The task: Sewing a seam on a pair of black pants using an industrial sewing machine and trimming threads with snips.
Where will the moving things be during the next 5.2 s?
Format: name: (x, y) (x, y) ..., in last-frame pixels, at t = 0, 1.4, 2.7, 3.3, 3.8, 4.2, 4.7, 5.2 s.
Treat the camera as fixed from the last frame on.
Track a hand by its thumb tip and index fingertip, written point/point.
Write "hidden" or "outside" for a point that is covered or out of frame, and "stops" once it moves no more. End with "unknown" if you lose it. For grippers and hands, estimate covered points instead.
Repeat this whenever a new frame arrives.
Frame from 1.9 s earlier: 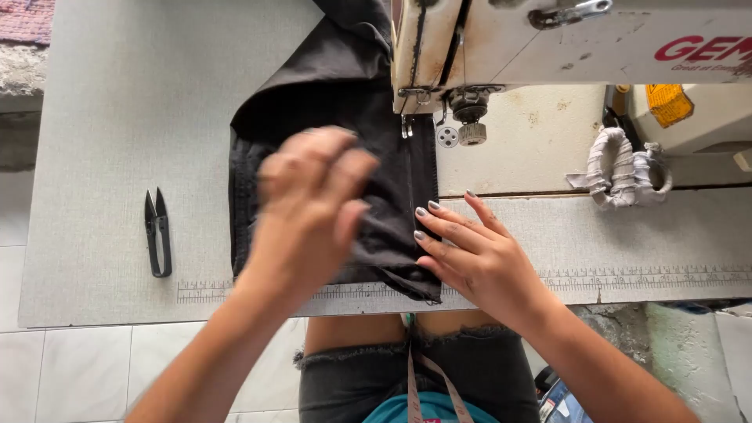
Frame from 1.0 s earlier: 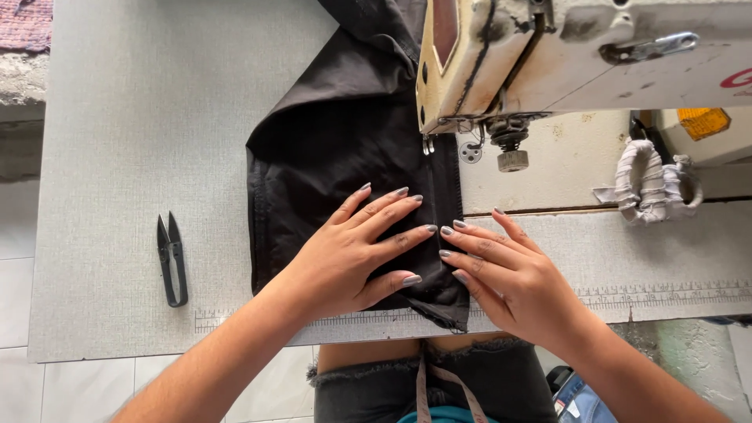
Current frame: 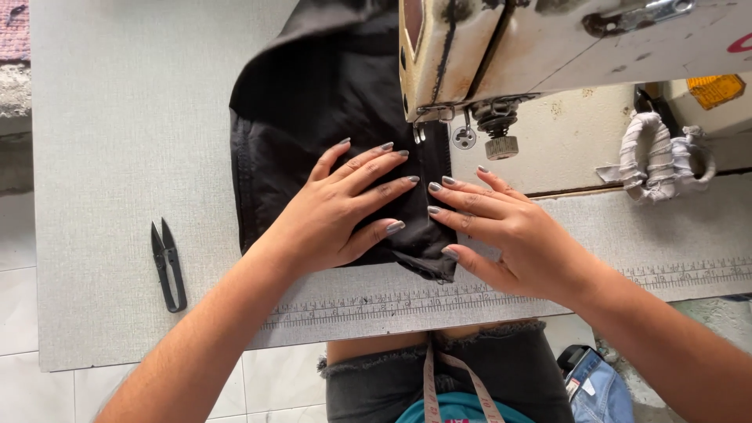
black pants: (329, 118) (315, 68) (322, 99) stops
left hand: (398, 221)/(415, 182) (389, 173)/(406, 132) (412, 203)/(410, 215) (413, 209)/(408, 226) (416, 209)/(409, 220) (415, 210)/(404, 227) (414, 210)/(409, 223) (418, 222)/(407, 221)
right hand: (451, 247)/(431, 217) (461, 203)/(430, 167) (441, 207)/(436, 199) (438, 210)/(432, 211) (445, 219)/(436, 220) (444, 184)/(431, 184) (444, 205)/(445, 206) (443, 215)/(433, 210)

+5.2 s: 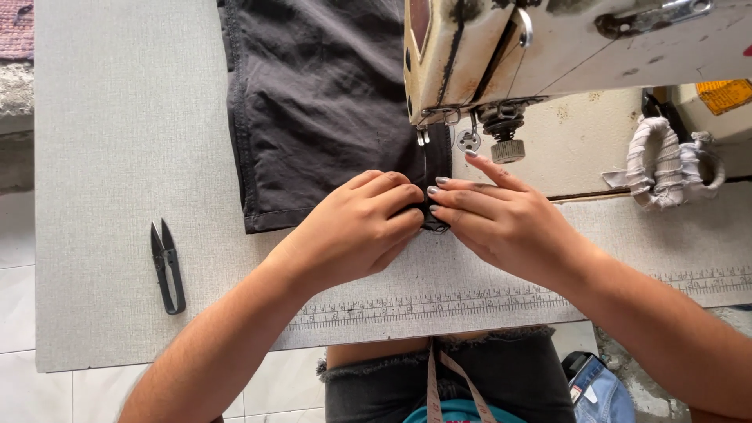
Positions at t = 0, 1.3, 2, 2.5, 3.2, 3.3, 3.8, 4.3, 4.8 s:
black pants: (323, 106) (319, 70) (314, 67) (311, 68) (312, 63) (308, 56) (306, 20) (308, 29) (310, 21)
left hand: (420, 226)/(409, 225) (414, 214)/(412, 185) (406, 178)/(415, 158) (416, 164)/(401, 179) (408, 154)/(405, 167) (409, 153)/(407, 165) (430, 182)/(418, 179) (427, 172)/(423, 180) (425, 166)/(418, 170)
right hand: (447, 219)/(436, 215) (446, 226)/(436, 193) (442, 207)/(437, 170) (444, 168)/(429, 160) (434, 161)/(425, 158) (427, 162)/(422, 162) (437, 171)/(442, 173) (440, 174)/(437, 168) (436, 174)/(444, 176)

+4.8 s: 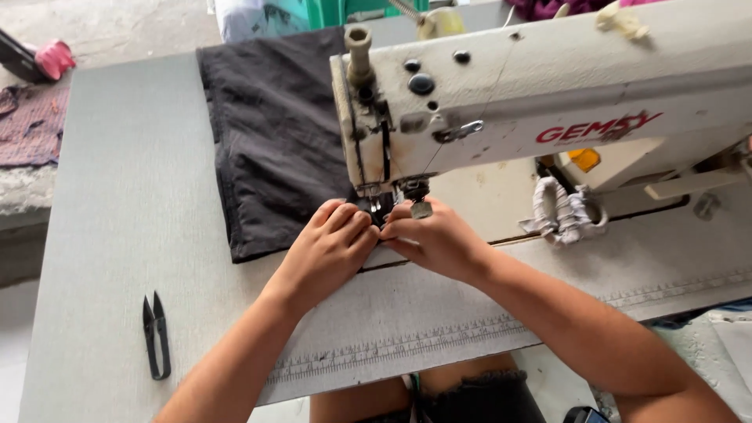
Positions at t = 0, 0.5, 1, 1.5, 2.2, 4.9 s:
black pants: (280, 141) (277, 138) (282, 139) (282, 144) (289, 167) (284, 170)
left hand: (373, 234)/(368, 237) (367, 234)/(367, 242) (369, 236)/(368, 244) (368, 242)/(367, 248) (365, 233)/(364, 233) (350, 218)/(361, 209)
right hand: (384, 240)/(390, 241) (387, 242)/(394, 247) (418, 258)/(397, 249) (422, 261)/(394, 246) (423, 253)/(388, 231) unknown

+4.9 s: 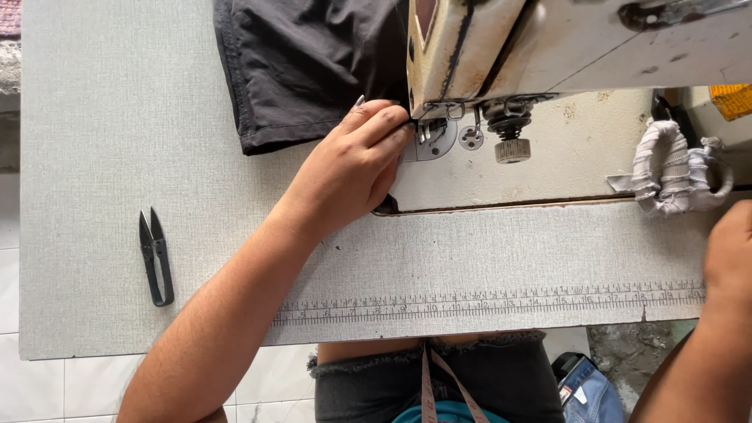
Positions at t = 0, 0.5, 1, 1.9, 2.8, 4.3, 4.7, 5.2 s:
black pants: (311, 68) (314, 61) (307, 28) (252, 45) (222, 180) (209, 193) (207, 173) (210, 162)
black thread snips: (155, 257) (155, 257) (142, 259) (41, 55) hidden (326, 295) (397, 168) (398, 151)
left hand: (398, 147)/(413, 135) (400, 157)/(415, 146) (148, 240)/(90, 223) (93, 28)/(62, 45) (313, 396)/(295, 416) (353, 304)/(323, 256) (409, 173)/(400, 182) (419, 172)/(412, 175)

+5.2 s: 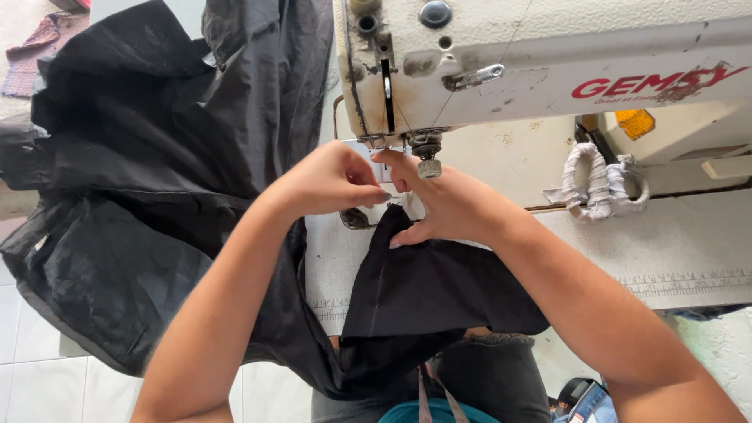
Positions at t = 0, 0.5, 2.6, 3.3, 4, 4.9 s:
black pants: (217, 194) (217, 201) (258, 274) (238, 303) (298, 289) (286, 302)
black thread snips: (362, 182) (362, 184) (487, 186) stops
left hand: (381, 198)/(379, 201) (383, 196)/(372, 203) (189, 224)/(159, 238) (133, 298)/(92, 308) (243, 139)/(223, 140) (211, 244)/(200, 209)
right hand: (397, 249)/(380, 158) (396, 238)/(398, 177) outside (380, 325)/(394, 342) outside (437, 415)/outside

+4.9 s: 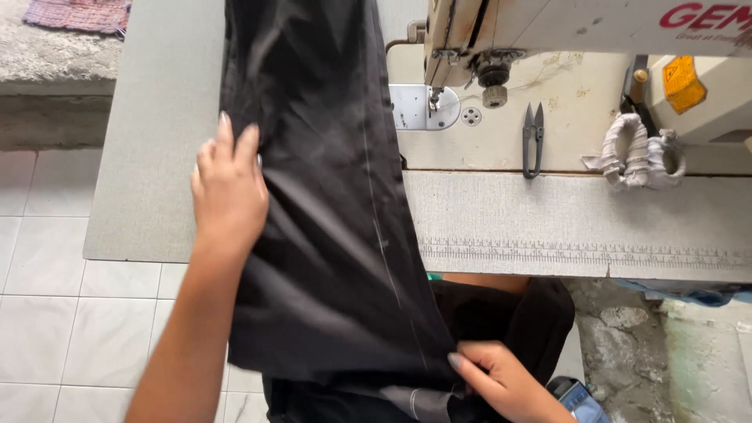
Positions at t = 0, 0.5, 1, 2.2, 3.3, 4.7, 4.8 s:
black pants: (329, 223) (337, 230) (326, 196) (296, 203) (405, 274) (381, 219) (381, 219)
black thread snips: (532, 141) (532, 141) (532, 141) (360, 237) (405, 187) (448, 276) (449, 276)
left hand: (253, 166)/(249, 129) (346, 55)/(337, 15) outside (380, 199)/(408, 184) (412, 191)/(413, 177) (447, 242)/(441, 227) (447, 242)/(441, 226)
right hand: (451, 361)/(475, 380) (392, 262)/(391, 216) (385, 309)/(371, 283) (408, 237)/(412, 212) (468, 251)/(459, 259) (473, 241)/(461, 241) (473, 242)/(460, 241)

